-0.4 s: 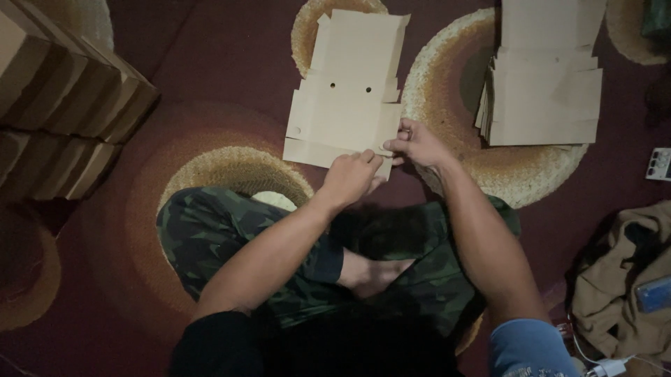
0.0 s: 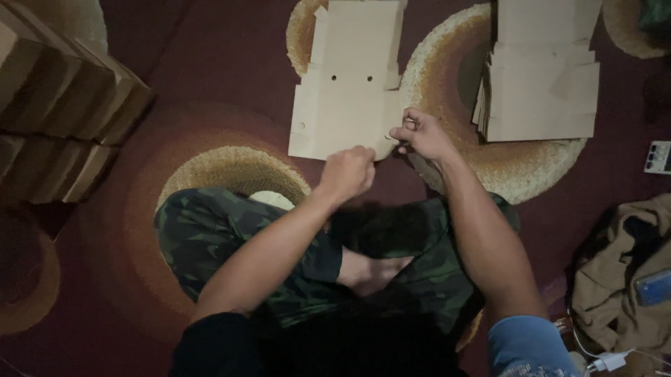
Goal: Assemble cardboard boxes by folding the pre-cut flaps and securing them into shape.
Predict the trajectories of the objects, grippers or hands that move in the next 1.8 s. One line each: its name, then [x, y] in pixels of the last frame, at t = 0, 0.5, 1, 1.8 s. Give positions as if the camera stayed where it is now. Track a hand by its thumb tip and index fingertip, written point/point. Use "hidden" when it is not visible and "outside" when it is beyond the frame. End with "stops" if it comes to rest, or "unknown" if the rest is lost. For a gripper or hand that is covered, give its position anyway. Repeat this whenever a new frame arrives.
brown pre-cut cardboard box blank with two holes: [349, 86] [330, 85] [332, 84] [325, 86]
left hand: [370, 163]/[369, 164] [360, 148]/[363, 145] [368, 146]/[361, 133] [367, 148]/[361, 130]
right hand: [392, 132]/[396, 125] [375, 139]/[379, 121] [374, 139]/[378, 121] [375, 143]/[373, 131]

